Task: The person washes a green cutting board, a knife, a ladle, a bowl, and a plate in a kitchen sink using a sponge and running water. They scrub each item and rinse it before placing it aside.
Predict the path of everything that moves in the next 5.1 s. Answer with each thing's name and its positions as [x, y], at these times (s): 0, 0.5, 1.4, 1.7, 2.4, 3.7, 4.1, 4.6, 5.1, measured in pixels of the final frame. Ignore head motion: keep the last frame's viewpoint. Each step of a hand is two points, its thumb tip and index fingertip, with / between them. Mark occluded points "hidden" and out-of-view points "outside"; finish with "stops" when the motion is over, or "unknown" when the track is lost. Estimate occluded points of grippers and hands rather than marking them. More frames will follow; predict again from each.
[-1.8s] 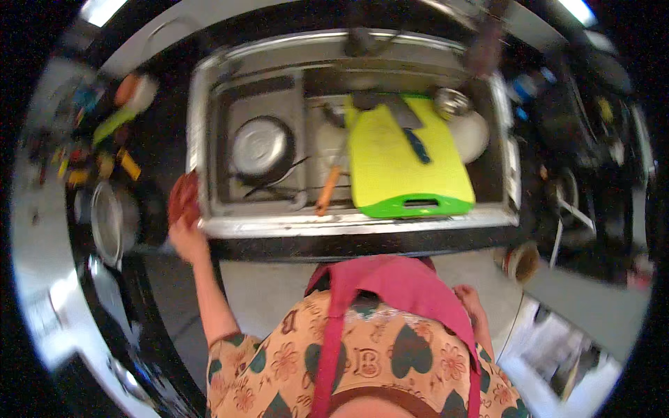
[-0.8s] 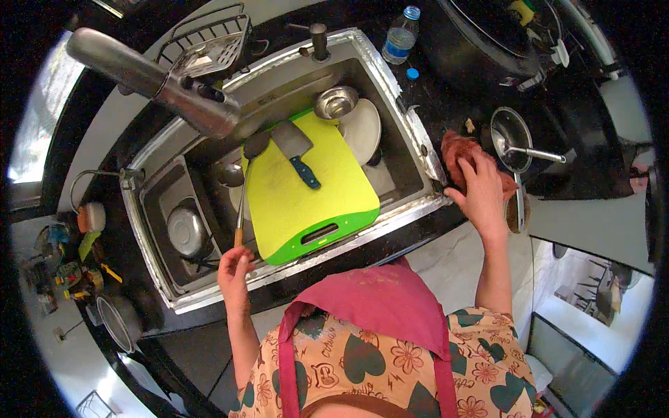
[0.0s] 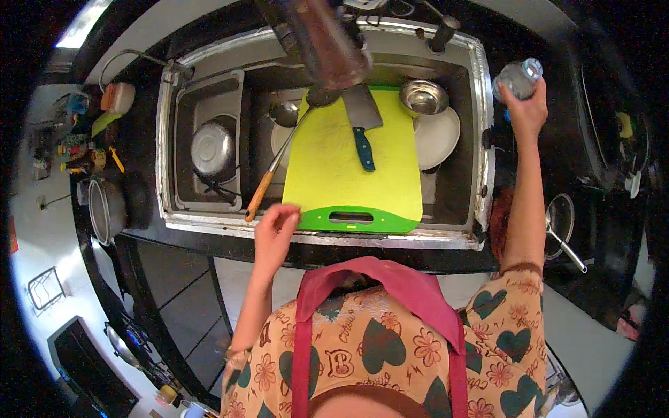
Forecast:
reddish-brown scouring pad: [502, 222] [502, 222] [502, 222] [502, 222] [517, 229] [532, 197] stops
clear plastic bottle with blue label: [517, 79] [431, 173] [481, 144] [517, 80] [514, 74] [514, 74] [503, 65] [424, 134] [499, 99]
cleaver with blue handle: [362, 119] [349, 115] [327, 161] [319, 162] [353, 158] [368, 159] [364, 152] [358, 165] [348, 171]
left hand: [295, 216]/[295, 210] [353, 155]/[339, 139] [303, 202]/[304, 195] [300, 219]/[303, 205] [320, 212]/[323, 204] [332, 214]/[337, 210] [336, 212]/[340, 208] [329, 220]/[334, 217] [317, 226]/[322, 223]
right hand: [500, 82]/[530, 70] [450, 177]/[437, 146] [459, 154]/[494, 130] [499, 78]/[532, 75] [499, 228]/[501, 210] [502, 107]/[535, 99] [490, 71]/[512, 51] [432, 137]/[414, 118] [479, 101]/[512, 82]

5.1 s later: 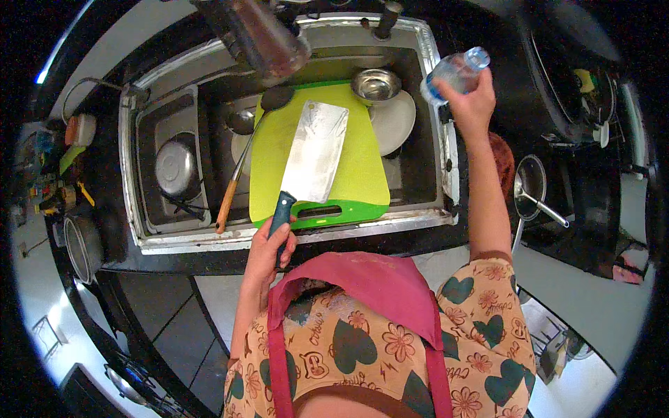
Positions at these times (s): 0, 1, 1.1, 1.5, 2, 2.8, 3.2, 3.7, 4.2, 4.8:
reddish-brown scouring pad: [502, 165] [486, 156] [460, 166] [307, 141] [277, 168] [319, 155] [308, 153] [303, 176] [315, 120] [283, 175]
clear plastic bottle with blue label: [454, 75] [471, 53] stops
cleaver with blue handle: [311, 165] [308, 164] [310, 169] [294, 195] [271, 178] [280, 158] [280, 166] [281, 169] [289, 185] [281, 197]
left hand: [288, 224]/[293, 221] [282, 225]/[286, 223] [283, 227]/[287, 224] [282, 242]/[283, 237] [273, 226]/[273, 222] [276, 221]/[275, 215] [279, 226]/[281, 220] [283, 229]/[284, 222] [278, 247]/[279, 235] [270, 235]/[262, 218]
right hand: [434, 80]/[466, 58] [487, 170]/[487, 153] [471, 171]/[472, 151] [324, 144]/[314, 132] [299, 175]/[289, 167] [334, 143]/[330, 127] [321, 140]/[317, 129] [314, 171]/[308, 161] [324, 127]/[319, 116] [290, 188]/[283, 180]

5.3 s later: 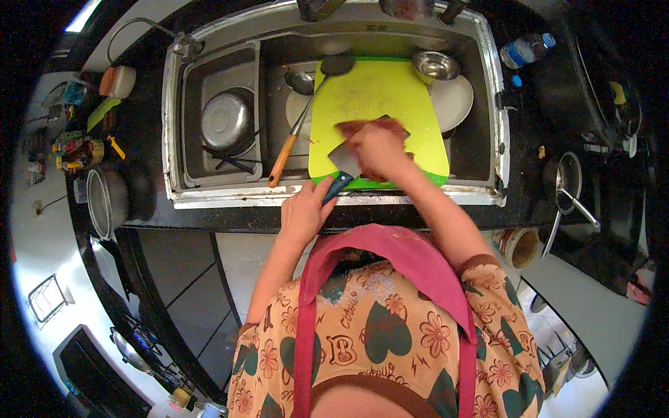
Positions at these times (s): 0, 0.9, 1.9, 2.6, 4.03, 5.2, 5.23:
reddish-brown scouring pad: [368, 132] [356, 134] [392, 123] [419, 97] [407, 113] [417, 85] [418, 88]
cleaver with blue handle: [348, 158] [344, 160] [152, 143] [151, 117] stops
left hand: [334, 200]/[330, 180] [335, 199]/[329, 179] [158, 175]/[148, 172] [164, 161]/[151, 155] [331, 196]/[323, 179] [282, 174]/[275, 156] [282, 178]/[274, 161]
right hand: [363, 147]/[361, 146] [354, 148]/[346, 143] [390, 143]/[387, 135] [424, 114]/[415, 102] [409, 135]/[399, 126] [411, 96]/[406, 88] [411, 105]/[407, 97]

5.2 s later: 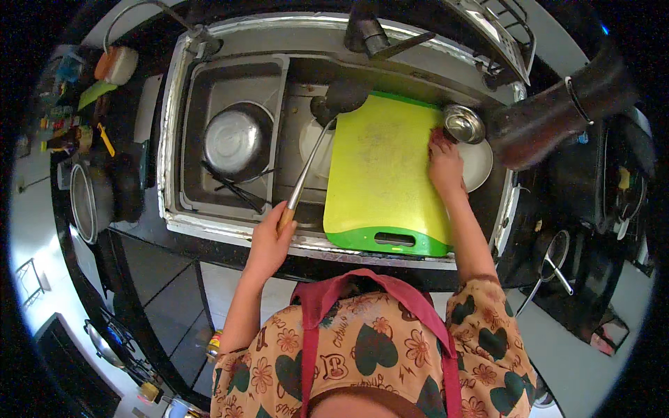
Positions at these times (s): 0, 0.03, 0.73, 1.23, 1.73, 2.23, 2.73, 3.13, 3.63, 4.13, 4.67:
reddish-brown scouring pad: [438, 139] [439, 143] [424, 125] [379, 133] [365, 139] [376, 213] [427, 189] [416, 160] [435, 139] [376, 159] [353, 190]
green cutting board: [388, 173] [388, 173] [388, 173] [388, 173] [388, 173] [388, 173] [388, 173] [383, 172] [385, 171] [370, 171] [377, 168]
spatula with wooden handle: [309, 163] [307, 167] [281, 216] [309, 188] [311, 190] [285, 195] stops
left hand: [292, 223]/[285, 201] [291, 227]/[284, 206] [275, 283]/[267, 259] [290, 238]/[287, 212] [296, 234]/[290, 214] [371, 111]/[382, 78] [398, 98]/[402, 56] [380, 254]/[384, 236] [381, 254]/[382, 241] [366, 252]/[367, 226] [375, 251]/[376, 217]
right hand: [429, 149]/[426, 139] [428, 159]/[425, 149] [421, 142]/[418, 131] [378, 156]/[372, 149] [365, 161]/[360, 154] [378, 229]/[368, 224] [429, 193]/[426, 184] [415, 167]/[412, 162] [434, 153]/[426, 145] [377, 178]/[367, 169] [357, 209]/[345, 197]

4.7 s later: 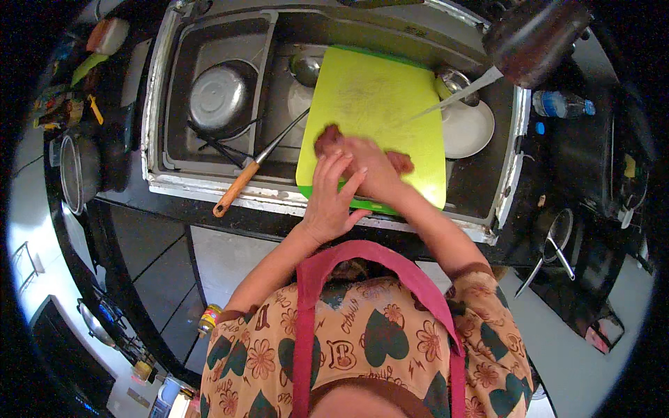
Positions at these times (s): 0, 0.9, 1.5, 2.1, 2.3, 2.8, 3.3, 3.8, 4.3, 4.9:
reddish-brown scouring pad: [345, 144] [373, 64] [343, 65] [367, 149] [369, 162] [387, 161] [403, 164] [427, 117] [357, 79] [437, 125]
left hand: [366, 211]/[367, 168] [367, 213]/[366, 172] [364, 214]/[369, 173] [366, 211]/[366, 170] [365, 209]/[363, 168] [364, 205]/[360, 168] [368, 211]/[363, 169] [369, 210]/[368, 167] [366, 216]/[365, 172] [370, 214]/[374, 191]
right hand: [348, 164]/[336, 150] [368, 78]/[362, 71] [343, 82]/[337, 72] [367, 183]/[357, 168] [381, 197]/[369, 184] [345, 197]/[336, 186] [363, 179]/[353, 165] [427, 135]/[422, 120] [336, 83]/[329, 73] [443, 142]/[445, 131]

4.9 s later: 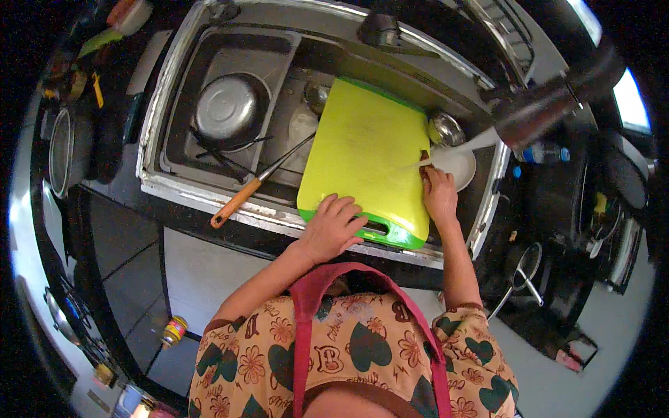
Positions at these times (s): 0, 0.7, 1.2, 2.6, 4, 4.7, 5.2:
reddish-brown scouring pad: [425, 165] [463, 189] hidden hidden hidden hidden hidden
green cutting board: [367, 161] [439, 126] [399, 142] [436, 206] [467, 202] [363, 175] [380, 185]
left hand: [359, 241]/[365, 220] [469, 142]/[480, 134] [425, 188]/[434, 175] [382, 145]/[366, 144] [401, 137]/[404, 105] [265, 94]/[260, 102] [278, 169]/[283, 140]
right hand: [427, 181]/[431, 170] [493, 175]/[493, 160] [476, 173]/[452, 161] [442, 283]/[457, 261] [413, 257]/[432, 243] [396, 233]/[395, 206] [439, 197]/[423, 176]

